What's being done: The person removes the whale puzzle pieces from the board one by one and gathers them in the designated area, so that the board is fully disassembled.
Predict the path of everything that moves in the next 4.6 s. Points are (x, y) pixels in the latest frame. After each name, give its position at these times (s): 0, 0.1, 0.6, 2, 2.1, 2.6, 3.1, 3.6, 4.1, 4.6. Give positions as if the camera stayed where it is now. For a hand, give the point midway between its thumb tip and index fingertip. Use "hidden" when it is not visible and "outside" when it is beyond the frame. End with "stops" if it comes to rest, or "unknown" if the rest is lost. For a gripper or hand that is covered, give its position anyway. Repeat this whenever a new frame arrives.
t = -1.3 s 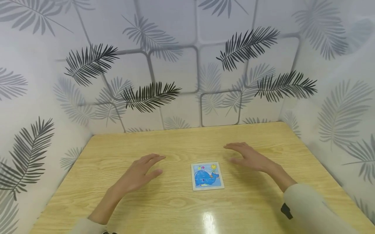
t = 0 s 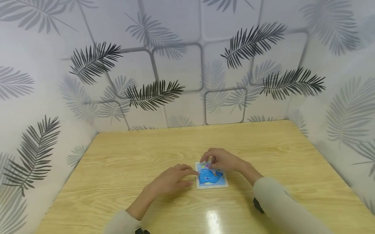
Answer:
light blue corner puzzle piece: (200, 167) (200, 167) (201, 167) (201, 167) (201, 167) (202, 167) (213, 160) (222, 160) (230, 161) (233, 165)
right hand: (205, 161) (204, 161) (202, 161) (201, 163) (201, 164) (202, 163) (213, 156) (222, 156) (229, 158) (232, 161)

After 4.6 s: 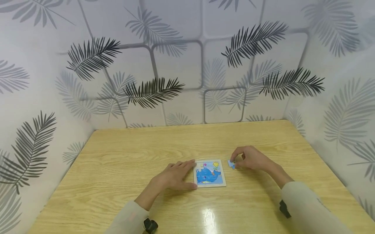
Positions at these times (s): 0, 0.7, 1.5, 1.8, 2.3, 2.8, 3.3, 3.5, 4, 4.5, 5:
right hand: (230, 160) (230, 162) (218, 158) (212, 159) (205, 161) stops

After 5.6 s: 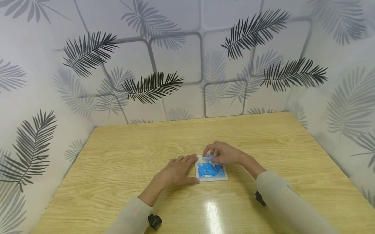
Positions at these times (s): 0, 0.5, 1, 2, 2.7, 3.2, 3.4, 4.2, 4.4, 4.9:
puzzle piece with pink spot: (210, 157) (216, 156) (224, 154) (240, 153) (248, 155) stops
right hand: (207, 155) (214, 153) (221, 152) (237, 150) (245, 153) (244, 154) (244, 154) (232, 147) (227, 147) (218, 154)

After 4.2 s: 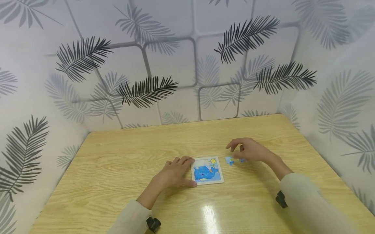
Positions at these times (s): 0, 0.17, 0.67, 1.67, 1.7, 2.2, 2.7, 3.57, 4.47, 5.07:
puzzle piece with yellow sun: (213, 161) (213, 161) (213, 161) (215, 160) (215, 160) (215, 157) (225, 152) (242, 147) (254, 153) (256, 157)
right hand: (227, 149) (222, 150) (213, 157) (211, 161) (211, 161) (213, 154) (223, 148) (239, 146) (252, 150) (253, 154)

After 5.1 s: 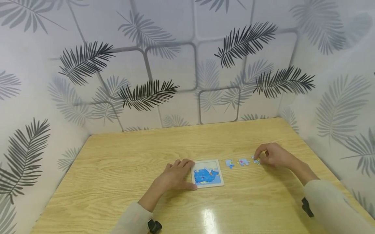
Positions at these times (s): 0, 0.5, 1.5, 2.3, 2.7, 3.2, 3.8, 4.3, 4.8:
right hand: (253, 158) (253, 158) (249, 152) (229, 153) (219, 155) (206, 160) (199, 168) stops

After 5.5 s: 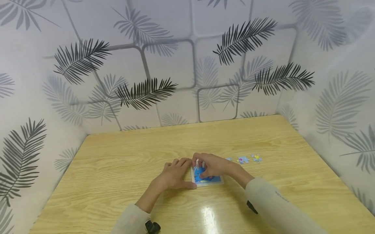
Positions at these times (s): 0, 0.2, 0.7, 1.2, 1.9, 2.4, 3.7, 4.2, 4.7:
blue whale head puzzle piece: (198, 172) (198, 172) (198, 171) (199, 171) (200, 171) (205, 167) (233, 172) stops
right hand: (197, 168) (197, 167) (197, 168) (197, 167) (197, 166) (203, 163) (230, 169) stops

